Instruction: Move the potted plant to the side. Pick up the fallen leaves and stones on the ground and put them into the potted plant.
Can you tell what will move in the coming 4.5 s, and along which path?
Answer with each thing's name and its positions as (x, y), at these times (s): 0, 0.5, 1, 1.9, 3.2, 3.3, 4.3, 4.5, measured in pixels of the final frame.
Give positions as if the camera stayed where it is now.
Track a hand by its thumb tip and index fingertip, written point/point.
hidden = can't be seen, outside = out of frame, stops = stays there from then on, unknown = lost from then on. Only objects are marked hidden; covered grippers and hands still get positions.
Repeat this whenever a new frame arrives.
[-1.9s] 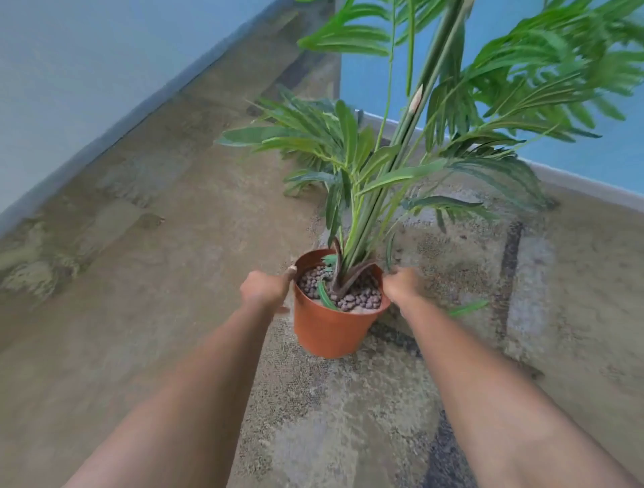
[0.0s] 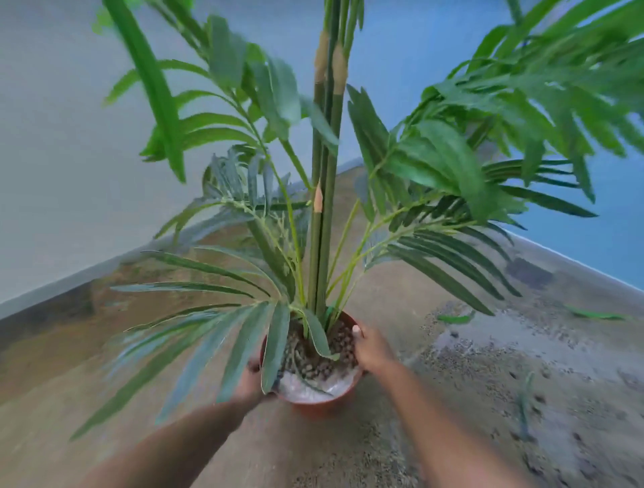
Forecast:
bright green loose leaf: outside outside outside outside (555, 468) (553, 473) (322, 366) (317, 362)
handful of brown pebbles: hidden hidden hidden outside outside outside (322, 377) (314, 378)
right hand: (355, 326)/(350, 330) (357, 329)/(352, 340) (426, 358)/(425, 376) outside outside outside (338, 363)/(335, 352) (328, 368)/(333, 364)

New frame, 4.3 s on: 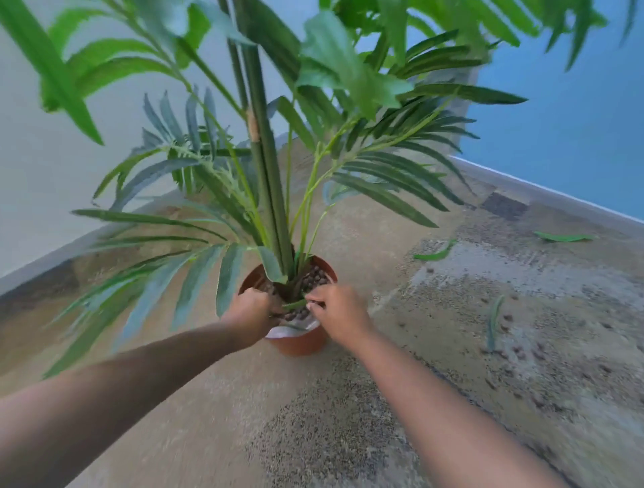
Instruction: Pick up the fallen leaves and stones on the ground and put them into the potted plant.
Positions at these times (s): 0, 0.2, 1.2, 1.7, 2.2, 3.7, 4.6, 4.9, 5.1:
bright green loose leaf: (294, 305) (292, 303) (293, 328) stops
handful of brown pebbles: hidden hidden hidden hidden (493, 432) outside outside outside outside
handful of brown pebbles: hidden hidden hidden hidden hidden (449, 433) outside outside hidden
right hand: (309, 301)/(307, 292) (303, 308)/(309, 306) (361, 315)/(347, 299) (538, 453)/(576, 439) (513, 458)/(503, 413) outside outside outside outside

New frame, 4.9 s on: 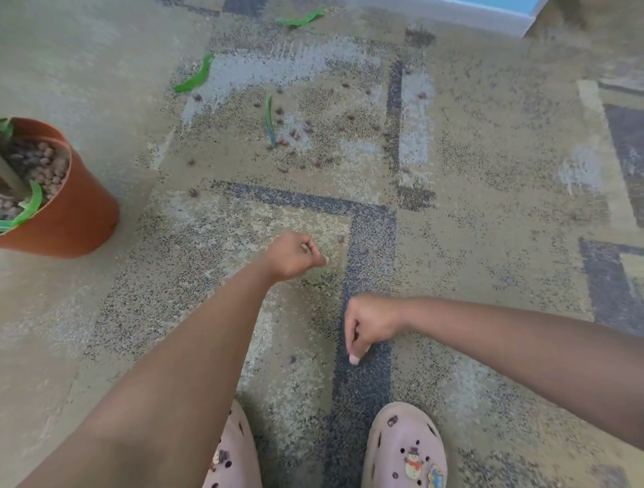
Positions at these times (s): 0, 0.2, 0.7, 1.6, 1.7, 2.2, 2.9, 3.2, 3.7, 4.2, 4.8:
handful of brown pebbles: (356, 322) (349, 353) hidden hidden hidden hidden hidden hidden hidden hidden hidden
left hand: (328, 265)/(315, 266) (316, 327)/(297, 319) (292, 360)/(285, 370) (176, 190)/(183, 211) (165, 195)/(175, 216) (209, 173)/(183, 183) outside/(24, 140) (11, 154)/(21, 182) (80, 160)/(59, 151) (192, 164)/(133, 156) (162, 210)/(140, 181)
right hand: (351, 363)/(348, 355) (347, 373)/(345, 365) (357, 262)/(356, 263) (333, 226)/(345, 224) (337, 222)/(346, 224) (343, 215)/(354, 224) (237, 139)/(242, 155) (16, 109)/(40, 131) (204, 124)/(200, 127) (279, 173)/(311, 138) (274, 143)/(272, 137)

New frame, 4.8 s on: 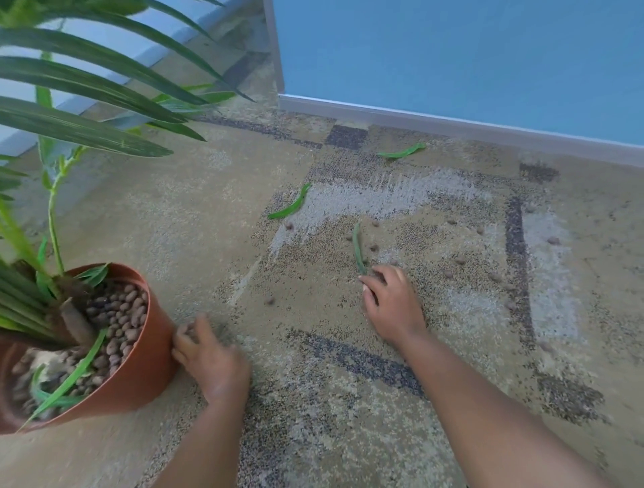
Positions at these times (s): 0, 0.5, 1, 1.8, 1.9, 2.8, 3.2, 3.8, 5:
handful of brown pebbles: (374, 277) (395, 298) (398, 300) (398, 306) (403, 303) hidden hidden hidden hidden
left hand: (227, 354)/(213, 320) (222, 386)/(206, 352) (224, 357)/(216, 334) (263, 301)/(275, 300) (260, 298)/(272, 295) (194, 292)/(183, 279) (364, 288)/(344, 248) (410, 241)/(390, 216) (402, 253)/(389, 255)
right hand: (366, 288)/(362, 277) (388, 312)/(388, 298) (399, 319)/(394, 298) (403, 310)/(396, 296) (396, 304)/(393, 290) (296, 311)/(295, 287) (403, 323)/(408, 313) (411, 319)/(414, 325) (411, 319)/(417, 326)

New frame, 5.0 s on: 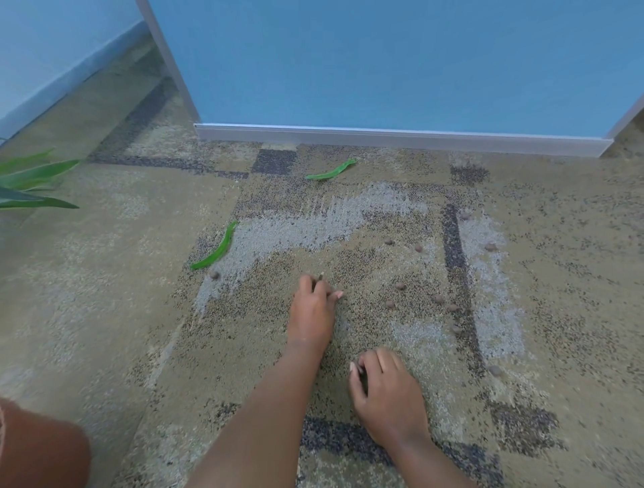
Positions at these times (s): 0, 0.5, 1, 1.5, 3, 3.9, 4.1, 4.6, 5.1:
left hand: (338, 289)/(326, 292) (313, 279)/(316, 291) (49, 384)/(23, 423) outside (226, 388)/(223, 393) (424, 305)/(400, 267) (422, 291)/(402, 263) (412, 292)/(398, 294) (384, 322)/(376, 330)
right hand: (354, 366)/(361, 373) (354, 366)/(360, 371) (360, 378)/(365, 377) outside (460, 346)/(471, 334) (476, 372)/(480, 353) (477, 369)/(476, 349) (475, 367)/(475, 351) (448, 316)/(456, 300)

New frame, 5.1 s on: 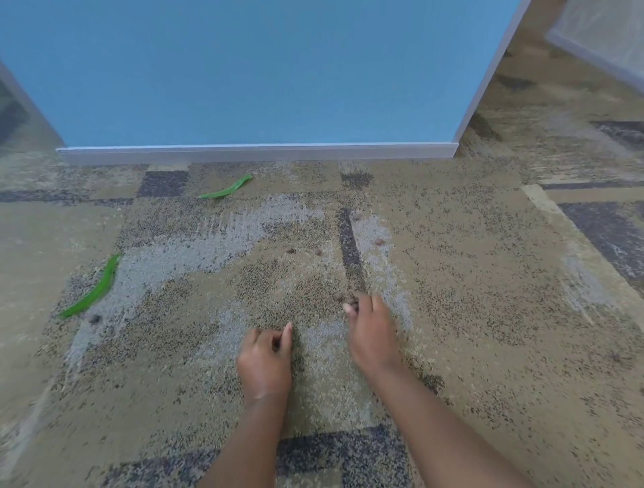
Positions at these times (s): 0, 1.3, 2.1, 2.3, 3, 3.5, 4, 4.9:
handful of brown pebbles: (276, 343) (277, 343) (278, 343) (279, 343) (275, 339) (186, 392) outside hidden
left hand: (290, 330)/(285, 339) (291, 328)/(287, 343) (289, 326)/(286, 342) (289, 325)/(286, 341) (288, 324)/(284, 340) (112, 375)/(115, 401) unknown
right hand: (348, 311)/(354, 294) (385, 238)/(390, 232) (354, 225)/(353, 214) (339, 223)/(350, 233) (286, 262)/(293, 276) (205, 356)/(172, 359) outside unknown

